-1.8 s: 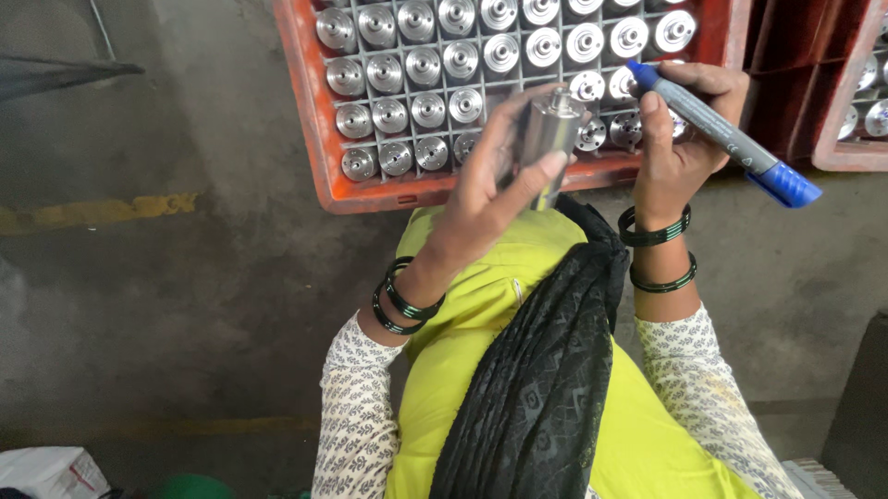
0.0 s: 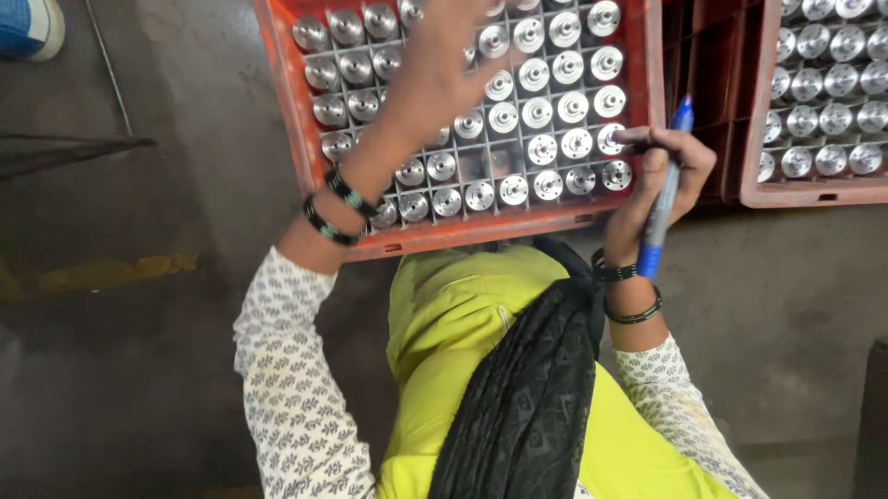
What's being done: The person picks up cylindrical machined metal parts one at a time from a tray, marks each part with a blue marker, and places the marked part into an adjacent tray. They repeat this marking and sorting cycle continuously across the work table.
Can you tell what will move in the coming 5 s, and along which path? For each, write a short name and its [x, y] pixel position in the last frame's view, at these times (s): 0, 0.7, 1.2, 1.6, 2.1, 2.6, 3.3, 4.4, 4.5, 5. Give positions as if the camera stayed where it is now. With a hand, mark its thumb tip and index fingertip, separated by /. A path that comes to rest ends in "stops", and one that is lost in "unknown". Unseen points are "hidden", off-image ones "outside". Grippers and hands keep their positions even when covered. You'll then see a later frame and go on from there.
blue marker: [666, 191] [667, 182] [657, 167] [589, 256] [580, 252] [554, 282] [643, 188] [658, 181] stops
machined metal cylinder: [541, 150] [544, 149] [492, 169] [491, 173] [487, 188] [479, 190] [474, 182] [490, 159] [489, 159] [482, 193]
right hand: [652, 150]/[660, 136] [654, 140]/[658, 129] [632, 128]/[662, 106] [528, 223]/[539, 210] [521, 216]/[535, 201] [498, 237]/[516, 224] [612, 144]/[630, 130] [634, 148]/[643, 133] stops

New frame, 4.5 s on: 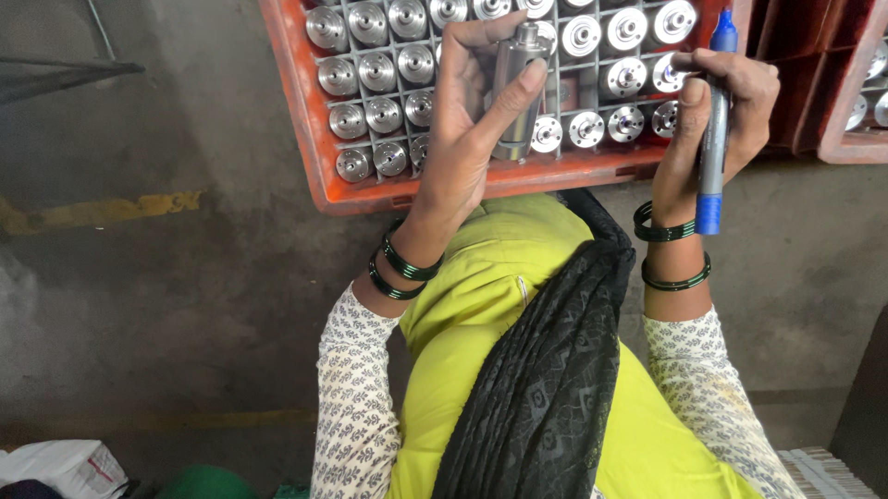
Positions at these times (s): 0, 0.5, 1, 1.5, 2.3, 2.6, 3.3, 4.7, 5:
blue marker: [716, 125] [711, 124] [643, 95] [595, 188] [658, 183] [700, 145] [623, 204] [770, 139] [667, 102]
machined metal cylinder: [518, 94] [506, 135] [461, 105] stops
machined metal cylinder: [626, 76] [626, 76] [621, 79] [514, 90] [513, 116] [504, 116] [506, 132] [538, 113] [515, 96]
left hand: [532, 85]/[514, 42] [516, 137]/[529, 91] [519, 127]/[509, 87] [493, 36]/[540, 40] [507, 65]/[524, 61] [470, 60]/[515, 66] [508, 84]/[509, 78] [537, 134]/[550, 86] [525, 132]/[563, 90]
right hand: [693, 82]/[704, 62] [689, 80]/[698, 61] [612, 100]/[648, 63] [542, 176]/[573, 146] [583, 145]/[605, 126] [628, 107]/[646, 94] [549, 162]/[562, 146] [736, 74]/[756, 58] [672, 77]/[674, 67]

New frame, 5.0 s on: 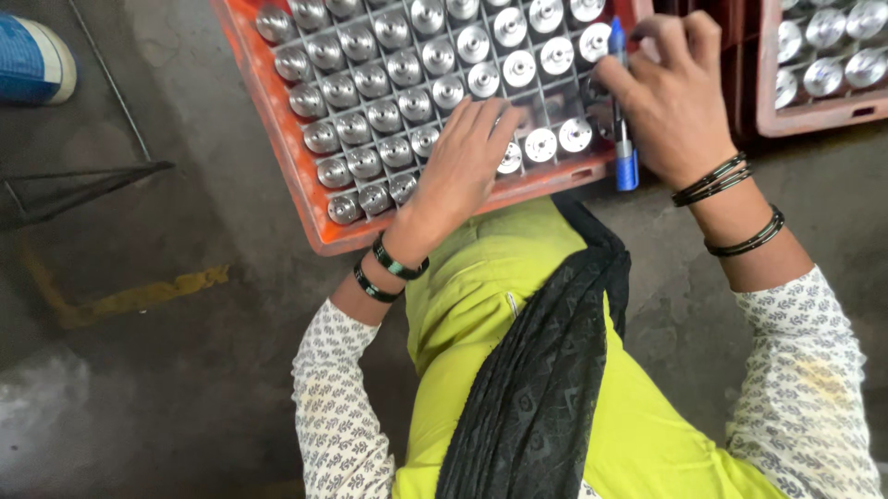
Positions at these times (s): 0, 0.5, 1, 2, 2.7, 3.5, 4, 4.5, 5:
blue marker: [622, 105] [660, 80] [613, 148] [570, 233] [671, 126] [698, 124] [710, 131] [706, 129] [705, 117]
machined metal cylinder: [479, 125] hidden hidden hidden hidden hidden hidden [495, 117] [495, 117]
machined metal cylinder: [602, 86] [574, 59] [486, 128] [480, 151] [476, 149] [515, 148] [546, 127] hidden hidden
left hand: [498, 156]/[523, 113] [478, 81]/[509, 75] [462, 89]/[487, 88] [460, 107]/[477, 102] [451, 101]/[481, 104] [509, 117]/[513, 103] [544, 89]/[542, 79] unknown
right hand: [620, 83]/[620, 74] [553, 107]/[618, 56] [575, 111]/[605, 82] [505, 191]/[522, 174] [596, 94]/[616, 82] [628, 87]/[649, 75] [647, 89]/[678, 76] [645, 90]/[672, 75] [643, 73]/[672, 60]

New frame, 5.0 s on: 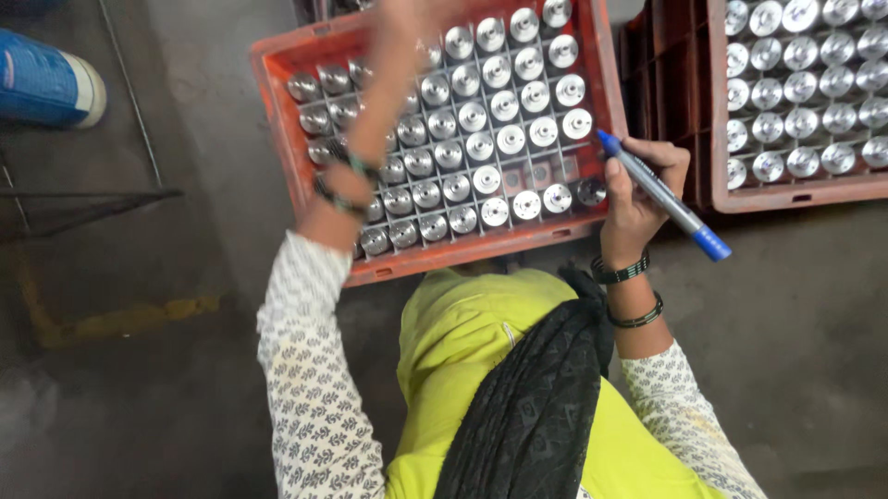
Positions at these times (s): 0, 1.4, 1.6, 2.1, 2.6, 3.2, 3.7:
blue marker: [663, 194] [667, 183] [668, 198] [569, 278] [581, 263] [692, 205] [686, 203]
machined metal cylinder: [556, 198] [495, 197] [494, 200] [486, 206] [483, 209] [518, 189] [528, 181]
left hand: [475, 34]/outside [476, 161]/[509, 164] [475, 165]/[502, 166] [475, 170]/[498, 170] [457, 165]/[488, 171] [524, 201]/[526, 170] [519, 202]/[547, 186]
right hand: [612, 155]/[635, 147] [619, 153]/[635, 144] [602, 169]/[621, 157] [516, 237]/[526, 226] [521, 229]/[531, 221] [633, 175]/[649, 167] [629, 174]/[643, 167]

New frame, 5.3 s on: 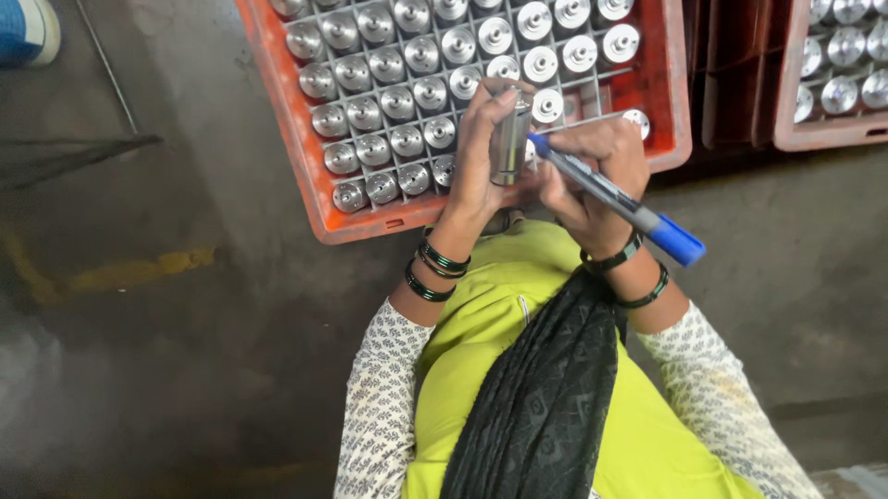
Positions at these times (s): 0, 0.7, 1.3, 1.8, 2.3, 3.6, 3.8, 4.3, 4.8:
blue marker: [615, 198] [706, 155] [683, 147] [744, 165] [748, 156] [647, 153] [632, 141] [686, 150] [611, 115]
machined metal cylinder: [634, 125] [634, 125] [634, 125] [634, 125] [640, 110] [506, 121] [507, 120] [502, 121] [498, 121]
right hand: [548, 163]/[562, 146] [641, 112]/[662, 100] [638, 98]/[659, 89] [732, 109]/[767, 96] [724, 100]/[752, 85] [595, 108]/[617, 95] [585, 100]/[609, 67] [642, 85]/[667, 29] [569, 90]/[599, 45]

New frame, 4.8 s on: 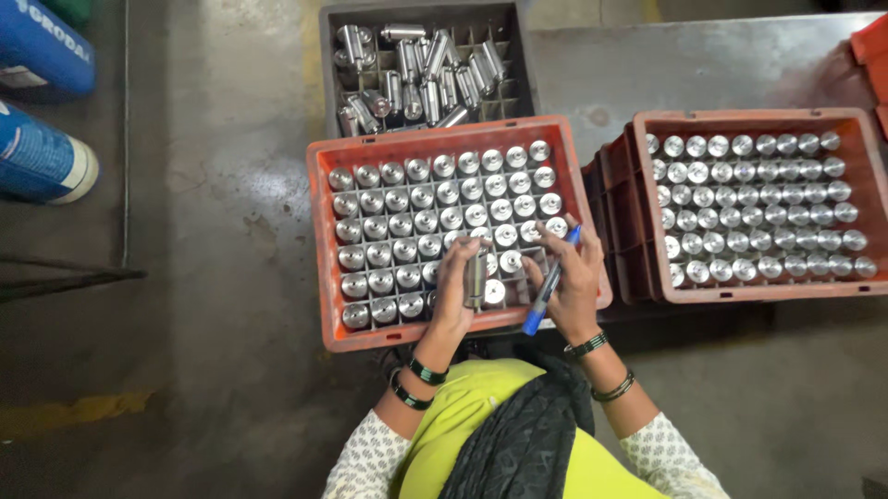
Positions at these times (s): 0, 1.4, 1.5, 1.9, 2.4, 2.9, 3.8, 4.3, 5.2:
blue marker: [552, 279] [546, 289] [558, 298] [571, 303] [570, 314] [565, 304] [577, 312] [569, 301] [559, 302]
machined metal cylinder: [473, 279] [473, 282] [472, 282] [469, 285] [473, 294] [476, 297] [474, 294] [472, 291] [473, 284]
left hand: [471, 245]/[482, 245] [473, 251]/[484, 249] [472, 251]/[483, 250] [470, 255]/[480, 253] [472, 270]/[483, 267] [475, 277]/[488, 275] [474, 271]/[486, 268] [474, 266]/[484, 262] [473, 258]/[484, 256]
right hand: [523, 261]/[540, 235] [520, 264]/[534, 248] [528, 263]/[540, 241] [543, 268]/[553, 256] [539, 281]/[551, 270] [539, 273]/[555, 258] [533, 291]/[540, 277] [527, 285]/[533, 270] [520, 283]/[525, 268]

